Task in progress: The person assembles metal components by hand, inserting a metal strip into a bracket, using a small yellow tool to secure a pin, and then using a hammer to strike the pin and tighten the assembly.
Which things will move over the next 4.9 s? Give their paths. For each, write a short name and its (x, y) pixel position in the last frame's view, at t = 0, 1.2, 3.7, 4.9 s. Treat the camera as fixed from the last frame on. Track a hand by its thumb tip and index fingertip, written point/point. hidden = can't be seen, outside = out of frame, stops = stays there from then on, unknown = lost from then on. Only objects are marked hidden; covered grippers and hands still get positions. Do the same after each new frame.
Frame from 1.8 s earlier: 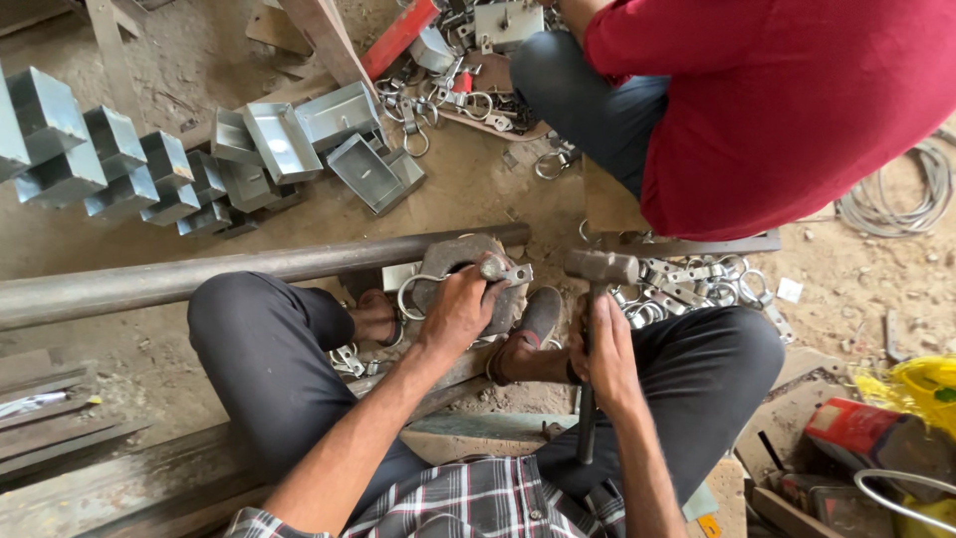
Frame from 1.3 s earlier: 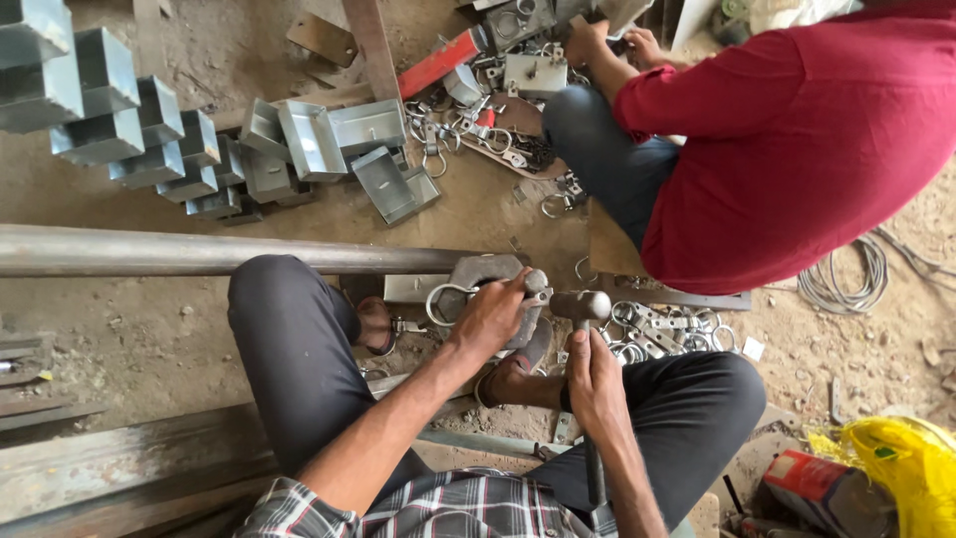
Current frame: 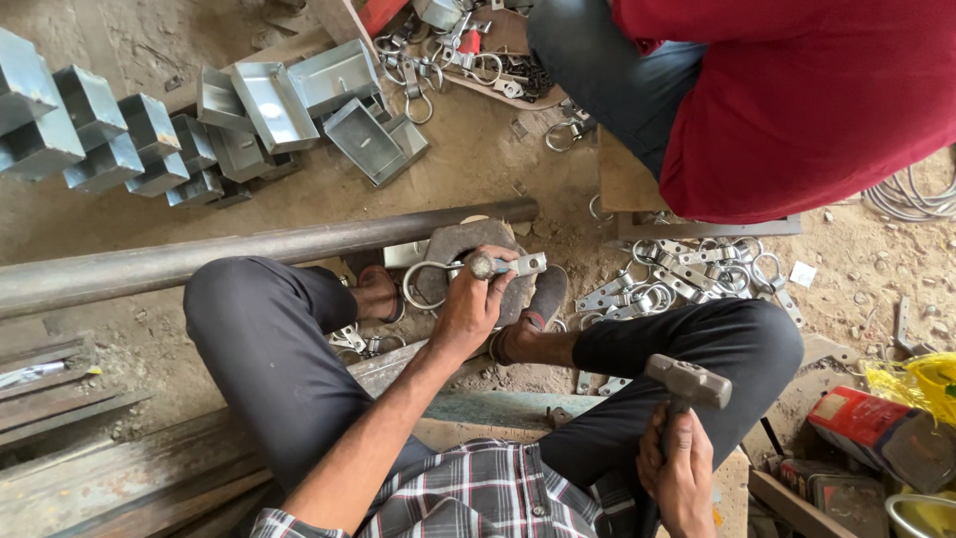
steel hammer with dark handle: (680, 405) (681, 403) hidden (705, 392)
steel punch: (488, 267) (493, 265) (534, 265) (529, 258)
left hand: (512, 270)/(510, 261) (513, 269)/(512, 256) (536, 273)/(533, 260) (532, 272)/(525, 251)

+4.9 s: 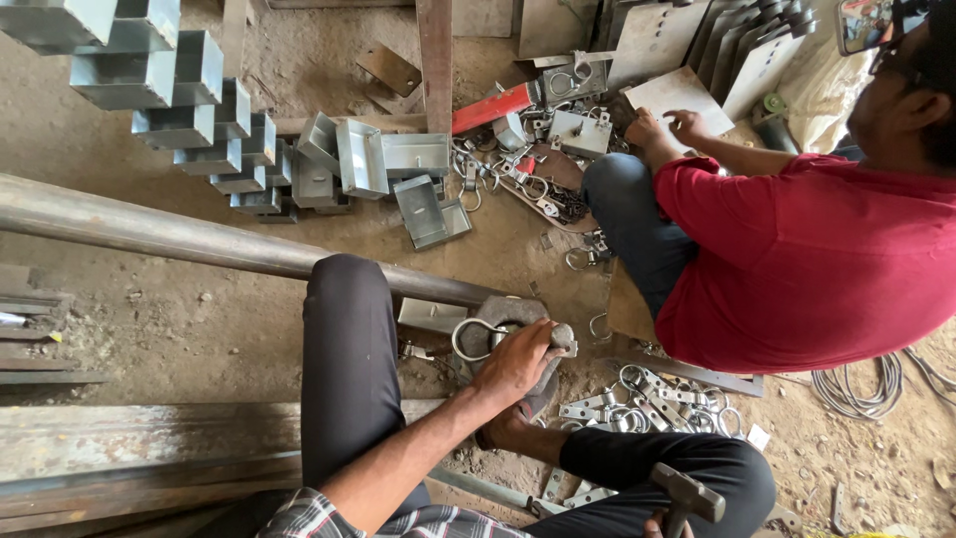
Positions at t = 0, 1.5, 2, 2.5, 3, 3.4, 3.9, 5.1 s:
steel hammer with dark handle: (681, 505) (664, 503) (668, 504) (663, 503) (664, 500) (661, 502) (664, 505) (623, 359)
steel punch: (559, 338) (478, 282) (459, 279) (520, 313) (525, 323) (525, 324) (541, 322) (559, 334)
left hand: (559, 350)/(556, 331) (499, 296)/(497, 287) (482, 291)/(478, 283) (536, 329)/(536, 322) (540, 335)/(540, 324) (538, 336)/(539, 327) (546, 339)/(549, 324) (554, 346)/(556, 330)
right hand: (640, 491)/(660, 469) (633, 517)/(634, 511) (636, 518)/(637, 513) (631, 515)/(630, 514) (633, 513)/(632, 510) (632, 514)/(630, 512) (635, 515)/(632, 514) (624, 390)/(617, 402)

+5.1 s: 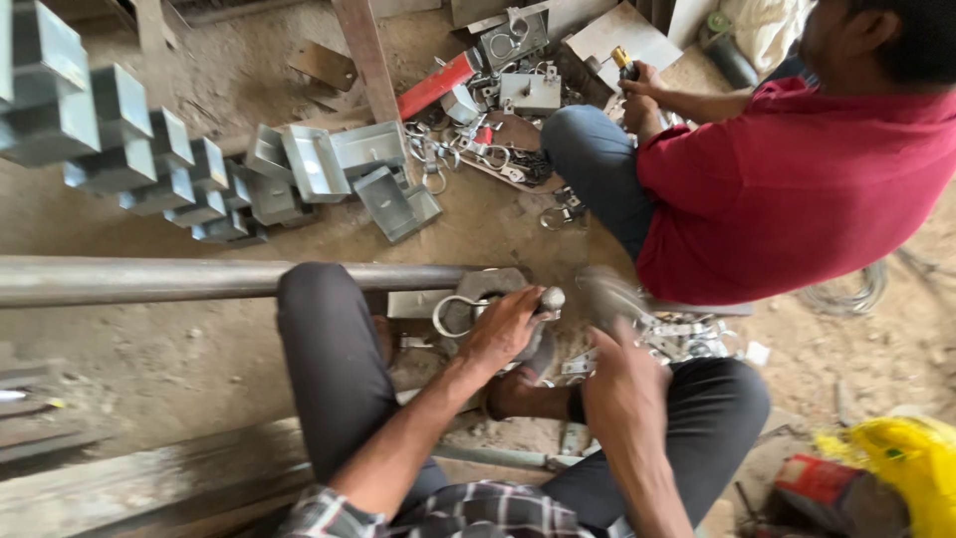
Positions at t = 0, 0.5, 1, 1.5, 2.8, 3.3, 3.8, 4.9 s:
steel hammer with dark handle: (612, 311) (692, 499) (695, 502) (700, 497) (691, 503) (693, 498) (693, 503) (705, 362)
steel punch: (548, 300) (492, 289) (481, 292) (486, 286) (507, 284) (514, 288) (525, 286) (546, 295)
metal latch strip with ring: (490, 311) (510, 301) (502, 303) (505, 311) (497, 298) (499, 297) (501, 301) (494, 307)
left hand: (545, 313)/(544, 297) (513, 300)/(511, 290) (501, 297)/(502, 291) (500, 293)/(496, 280) (527, 292)/(522, 282) (529, 296)/(529, 286) (537, 298)/(533, 287) (548, 308)/(546, 297)
right hand: (618, 340)/(616, 353) (706, 469)/(686, 466) (717, 493)/(690, 466) (719, 497)/(686, 482) (709, 512)/(672, 514) (710, 511)/(672, 518) (710, 518)/(672, 525) (618, 363)/(616, 355)

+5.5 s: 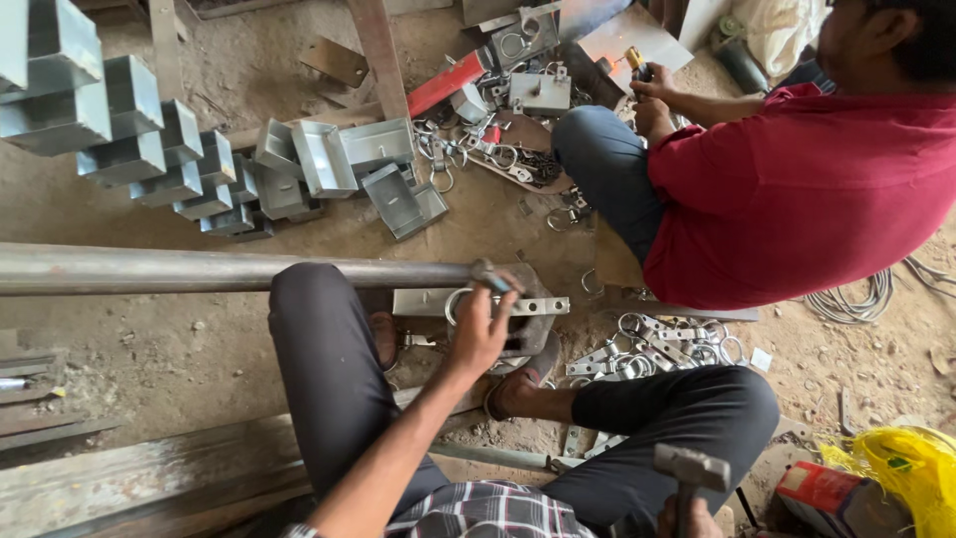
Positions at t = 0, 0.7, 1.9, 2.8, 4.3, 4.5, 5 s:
steel hammer with dark handle: (689, 483) (678, 493) (682, 484) (648, 461) (653, 476) (654, 473) (656, 466)
steel punch: (491, 278) (506, 292) (548, 284) (514, 271) (517, 291) (520, 294) (533, 288)
left hand: (512, 290)/(519, 293) (522, 300)/(525, 299) (552, 300)/(550, 290) (533, 285)/(533, 282) (542, 298)/(539, 288) stops
right hand: (708, 475)/(676, 468) (682, 498)/(669, 496) (696, 496)/(663, 511) (646, 494)/(660, 470) (665, 478)/(634, 496) (666, 475)/(635, 497) (668, 470)/(639, 490)

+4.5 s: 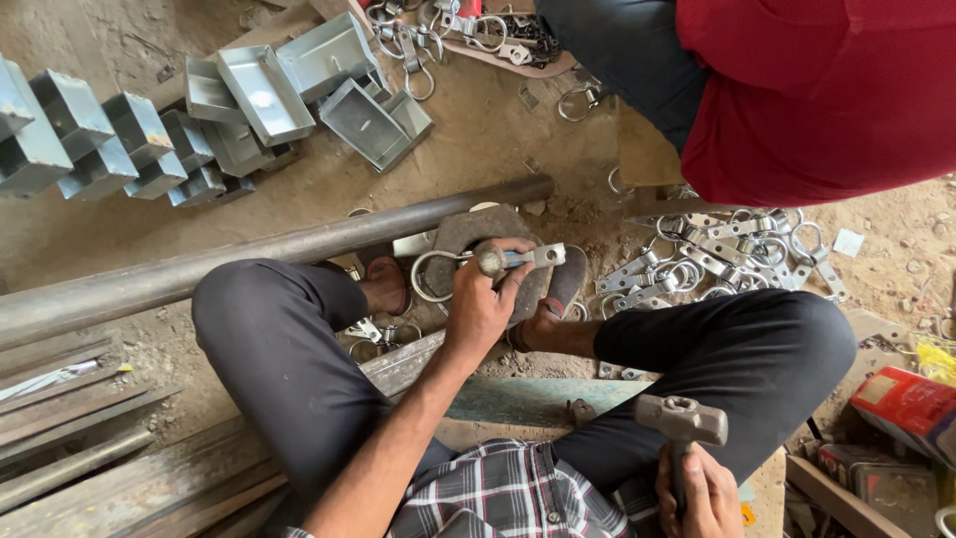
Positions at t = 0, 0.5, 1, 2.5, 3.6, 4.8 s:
steel hammer with dark handle: (681, 439) (682, 434) (678, 427) (607, 274) (705, 443) (704, 444)
steel punch: (500, 262) (517, 249) (519, 244) (549, 248) (491, 249) (504, 244)
left hand: (531, 264)/(524, 251) (539, 260)/(532, 246) (541, 256)/(534, 241) (548, 261)/(548, 239) (520, 254)/(516, 244) (530, 251)/(530, 238)
right hand: (694, 445)/(660, 463) (696, 442)/(663, 458) (691, 436)/(658, 453) (608, 323)/(615, 311) (718, 459)/(677, 466) (716, 458)/(678, 465)

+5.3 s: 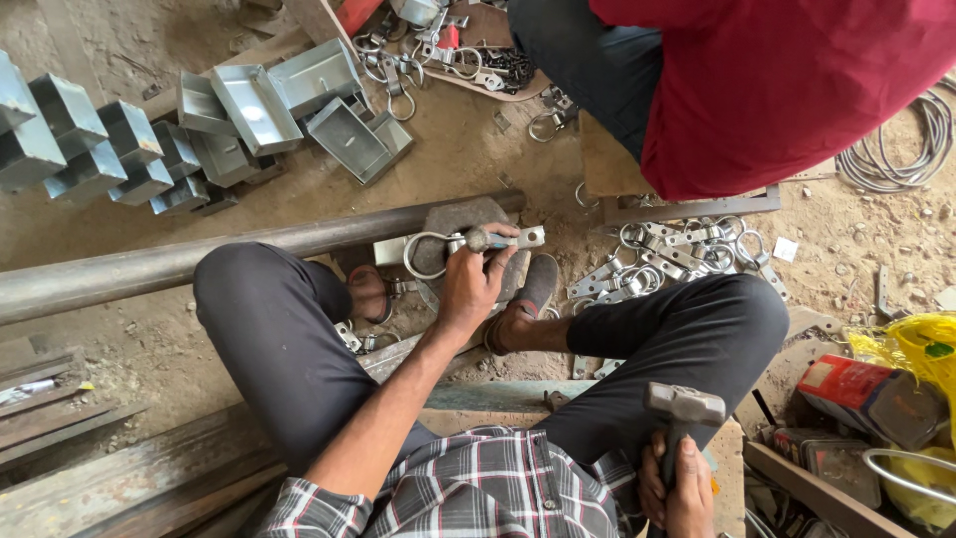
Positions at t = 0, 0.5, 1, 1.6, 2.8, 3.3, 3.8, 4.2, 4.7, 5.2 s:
steel hammer with dark handle: (678, 424) (677, 424) (659, 427) (670, 426) (687, 429) stops
right hand: (690, 438)/(656, 450) (690, 437)/(656, 449) (669, 448)/(638, 443) (681, 451)/(657, 439) (699, 439)/(665, 455) stops

